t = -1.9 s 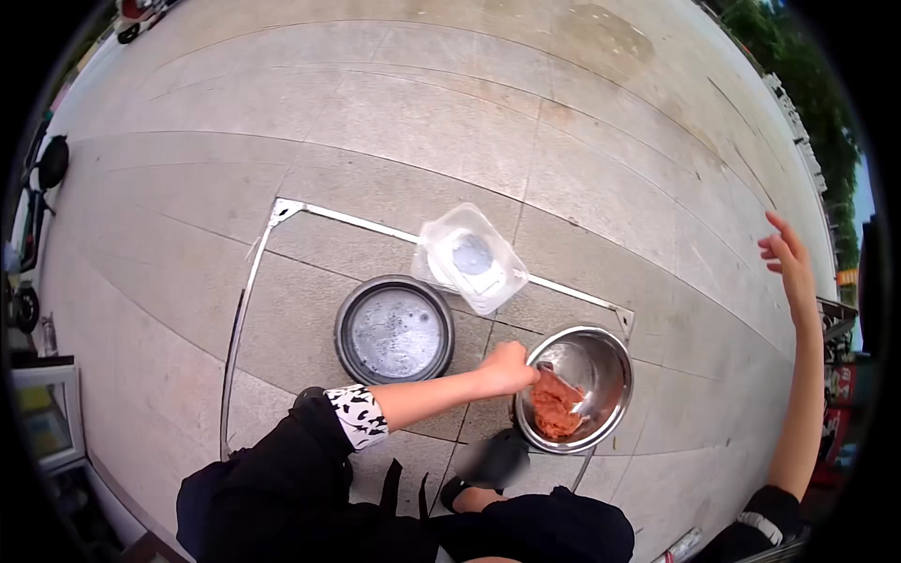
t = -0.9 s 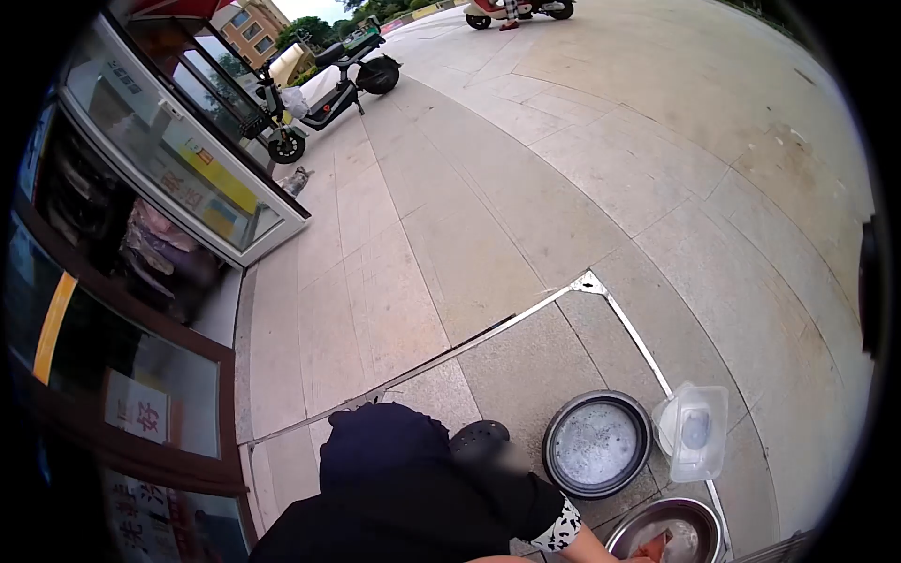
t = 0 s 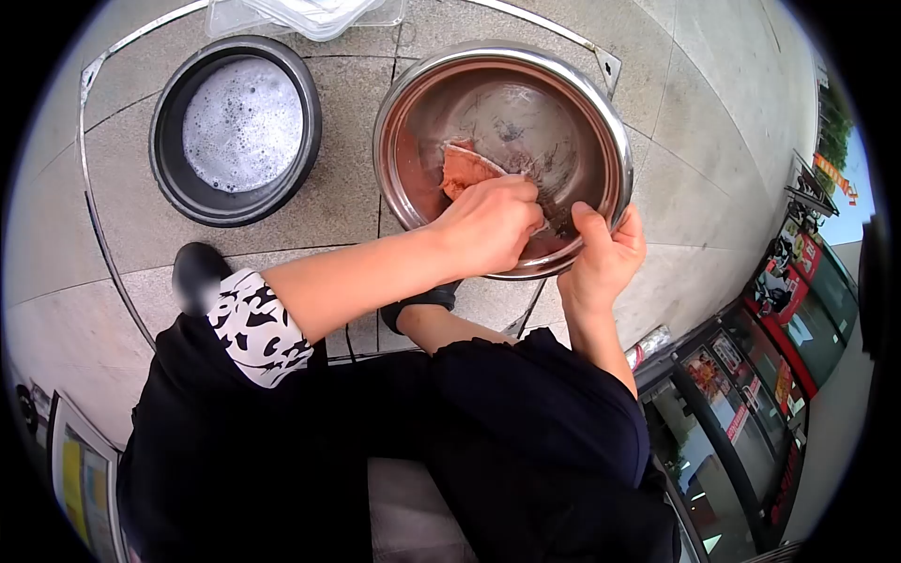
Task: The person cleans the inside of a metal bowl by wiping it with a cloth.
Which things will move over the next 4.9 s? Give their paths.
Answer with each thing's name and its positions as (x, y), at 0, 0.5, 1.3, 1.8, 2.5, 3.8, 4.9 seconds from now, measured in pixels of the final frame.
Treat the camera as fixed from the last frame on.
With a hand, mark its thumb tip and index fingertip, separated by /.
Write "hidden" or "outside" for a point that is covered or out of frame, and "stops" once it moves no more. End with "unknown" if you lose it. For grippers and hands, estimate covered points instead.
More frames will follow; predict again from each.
stainless steel bowl: (503, 159) (474, 160) (472, 175) (478, 162) (493, 164) (506, 168) (482, 171)
orange cleaning cloth: (474, 177) (450, 186) (445, 198) (448, 189) (465, 180) (460, 181) (427, 171)
left hand: (522, 220)/(526, 215) (535, 208)/(538, 197) (515, 243)/(523, 227) (517, 232)/(532, 224) (521, 227)/(536, 220) (530, 230)/(541, 226) (477, 228)/(485, 223)
right hand: (580, 202)/(591, 206) (561, 201)/(570, 192) (564, 224)/(573, 206) (562, 225)/(572, 194) (567, 218)/(577, 214) (584, 221)/(595, 198) (570, 225)/(579, 199)

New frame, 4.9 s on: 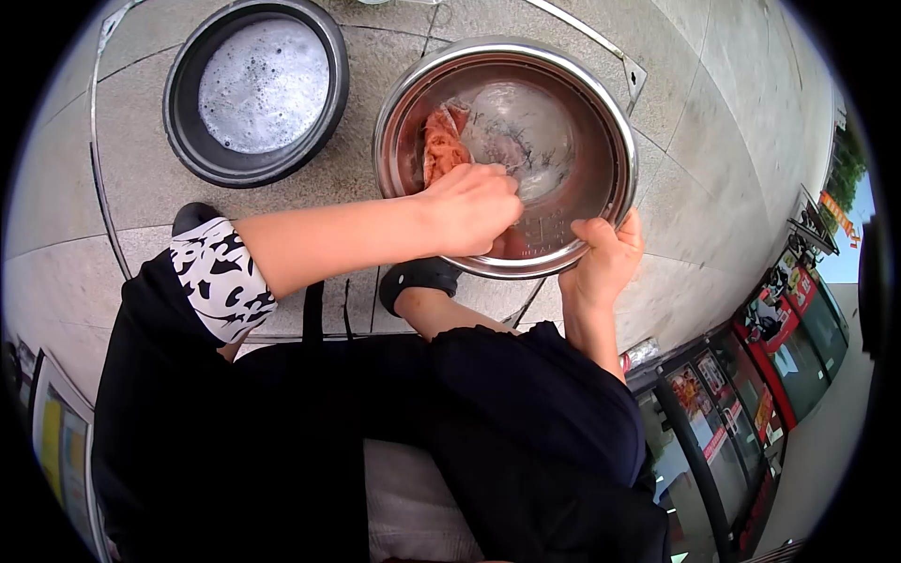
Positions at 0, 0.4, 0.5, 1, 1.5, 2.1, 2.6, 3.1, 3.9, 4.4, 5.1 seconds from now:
stainless steel bowl: (505, 158) (492, 161) (500, 156) (525, 172) (560, 133) (537, 156) (513, 163) (507, 155) (511, 159) (502, 160) (489, 168)
orange cleaning cloth: (448, 152) (439, 168) (441, 142) (491, 204) (569, 177) (546, 206) (527, 229) (465, 179) (478, 193) (470, 182) (447, 185)
left hand: (492, 215)/(500, 211) (477, 227)/(483, 223) (454, 213)/(457, 208) (448, 124)/(459, 103) (482, 143)/(475, 111) (508, 216)/(523, 207) (520, 231)/(532, 222) (506, 215)/(520, 205) (524, 229)/(530, 225) (524, 225)/(529, 222) (501, 242)/(503, 235)
right hand: (587, 222)/(599, 198) (578, 215)/(586, 194) (585, 212)/(590, 190) (612, 177)/(620, 162) (602, 202)/(616, 189) (606, 234)/(620, 207) (585, 240)/(595, 216) (585, 237)/(593, 202) (584, 238)/(593, 208) (581, 246)/(591, 208) (573, 240)/(582, 210)

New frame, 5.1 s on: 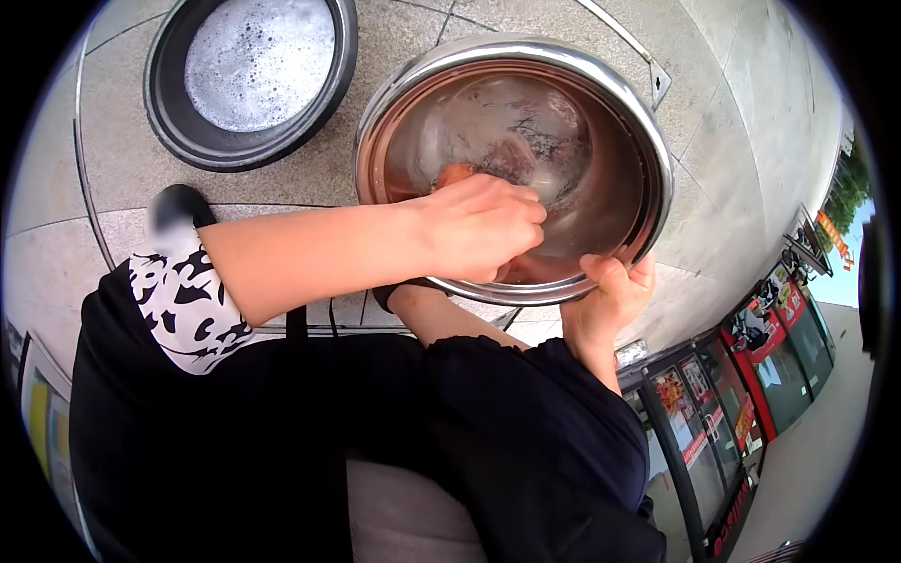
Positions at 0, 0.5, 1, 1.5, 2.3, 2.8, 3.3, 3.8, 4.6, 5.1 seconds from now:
stainless steel bowl: (514, 169) (519, 166) (523, 161) (526, 158) (529, 162) (513, 172) (513, 168) (507, 168) (555, 119) (531, 142)
orange cleaning cloth: (462, 183) (466, 175) (473, 176) (457, 142) (472, 172) (458, 172) (457, 172) (447, 162) (508, 148) (480, 145)
left hand: (517, 252)/(520, 244) (500, 241)/(506, 236) (509, 233)/(516, 226) (479, 213)/(487, 204) (536, 237)/(546, 231) (512, 242)/(513, 238) (517, 238)/(519, 236) (463, 275)/(485, 240) (532, 227)/(579, 212) (513, 229)/(534, 215)
right hand: (600, 260)/(613, 228) (600, 257)/(612, 223) (600, 260)/(615, 223) (604, 247)/(616, 226) (597, 250)/(610, 241) (586, 261)/(598, 233) (585, 258)/(598, 231) (601, 225)/(603, 190) (607, 216)/(624, 165) (583, 246)/(594, 179)

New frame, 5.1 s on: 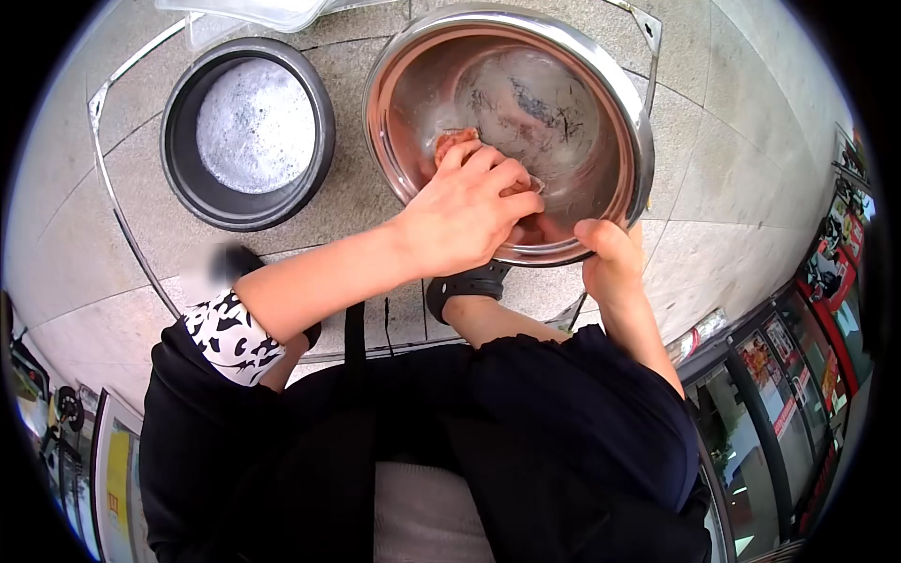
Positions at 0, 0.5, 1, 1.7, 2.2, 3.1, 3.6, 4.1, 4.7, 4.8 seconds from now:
stainless steel bowl: (508, 135) (510, 128) (482, 134) (480, 145) (490, 130) (488, 130) (490, 131) (488, 129) (484, 134) (478, 133)
orange cleaning cloth: (463, 153) (451, 157) (441, 160) (449, 161) (447, 160) (443, 163) (441, 163) (432, 153) stops
left hand: (519, 226)/(537, 207) (501, 193)/(509, 175) (501, 192)/(509, 176) (521, 169)/(517, 154) (525, 174)/(521, 163) (520, 178)/(521, 165) (517, 180)/(518, 167) (520, 173)/(518, 157) (514, 178)/(506, 170) (512, 177)/(503, 169)
right hand: (587, 228)/(591, 153) (592, 222)/(582, 171) (560, 211)/(557, 176) (563, 214)/(578, 143) (570, 204)/(574, 180) (574, 200)/(578, 187) (572, 201)/(575, 188) (572, 199)/(574, 182) (570, 202)/(573, 187) (567, 204)/(568, 187)

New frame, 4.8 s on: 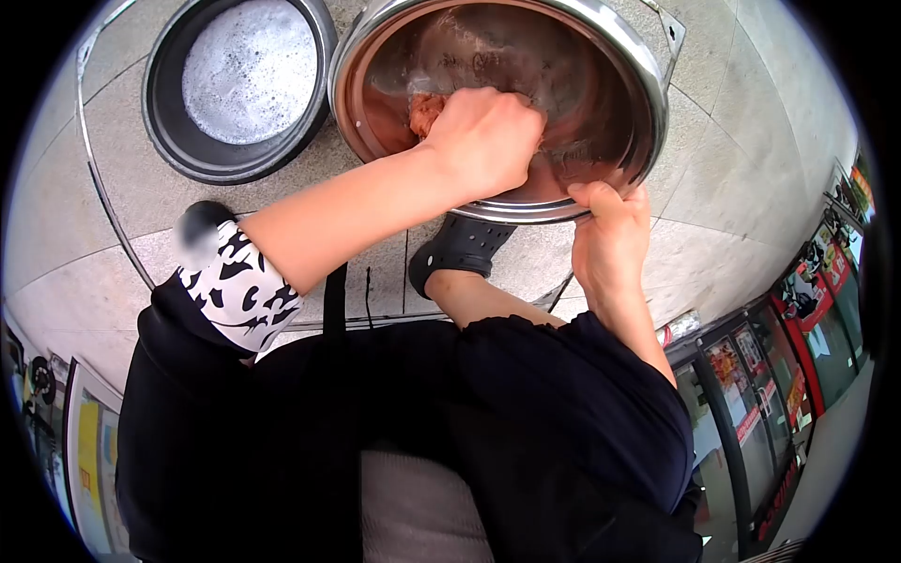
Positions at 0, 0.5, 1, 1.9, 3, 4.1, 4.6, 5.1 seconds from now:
stainless steel bowl: (498, 99) (498, 101) (497, 105) (496, 104) (495, 107) (487, 113) (500, 106) (487, 121)
orange cleaning cloth: (435, 118) (435, 122) (433, 125) (430, 126) (425, 120) (416, 108) (431, 98) (430, 134)
left hand: (524, 150)/(515, 141) (530, 153)/(520, 143) (518, 157)/(513, 150) (513, 156)/(508, 151) (506, 157)/(500, 151) (482, 152)/(478, 145) (476, 147)/(478, 132) (484, 179)/(496, 170)

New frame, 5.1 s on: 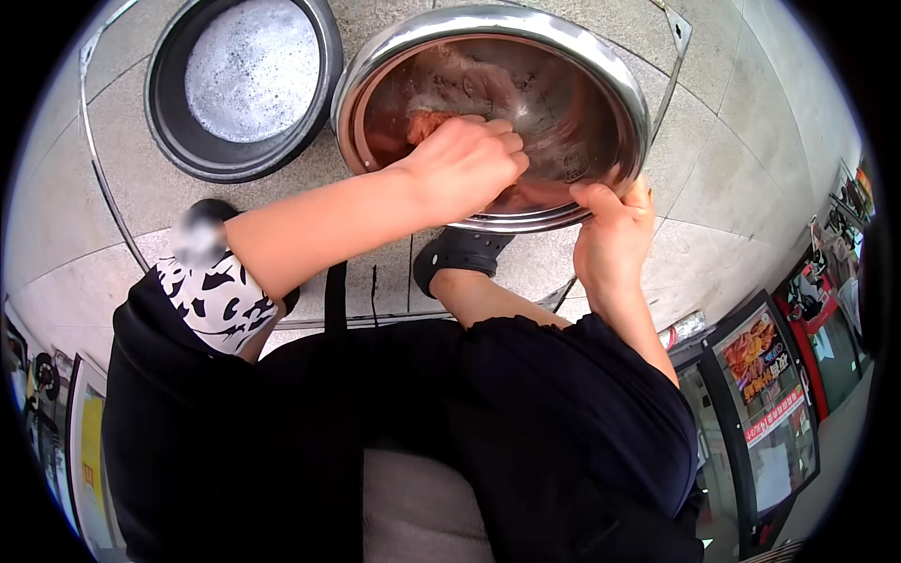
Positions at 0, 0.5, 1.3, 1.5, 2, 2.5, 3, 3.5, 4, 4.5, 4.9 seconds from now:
stainless steel bowl: (491, 118) (494, 104) (531, 93) (537, 88) (550, 103) (534, 97) (528, 103) (519, 103) (515, 104) stops
orange cleaning cloth: (434, 131) (472, 137) (455, 91) (464, 95) (484, 101) (465, 113) (460, 114) (452, 115) (446, 118) stops
left hand: (489, 177)/(501, 168) (536, 155)/(552, 144) (468, 179)/(493, 158) (476, 195)/(491, 177) (523, 195)/(524, 182) (581, 164)/(571, 158) (574, 158)/(563, 157) (565, 161)/(554, 159) (572, 159)/(562, 155) stops
right hand: (583, 185)/(594, 162) (580, 178)/(590, 149) (634, 176)/(647, 152) (639, 157)/(654, 139) (623, 192)/(641, 168) (625, 193)/(639, 166) (621, 197)/(638, 174) (618, 195)/(632, 165) (612, 196)/(625, 168) (615, 199)/(628, 173) (613, 207)/(628, 163)

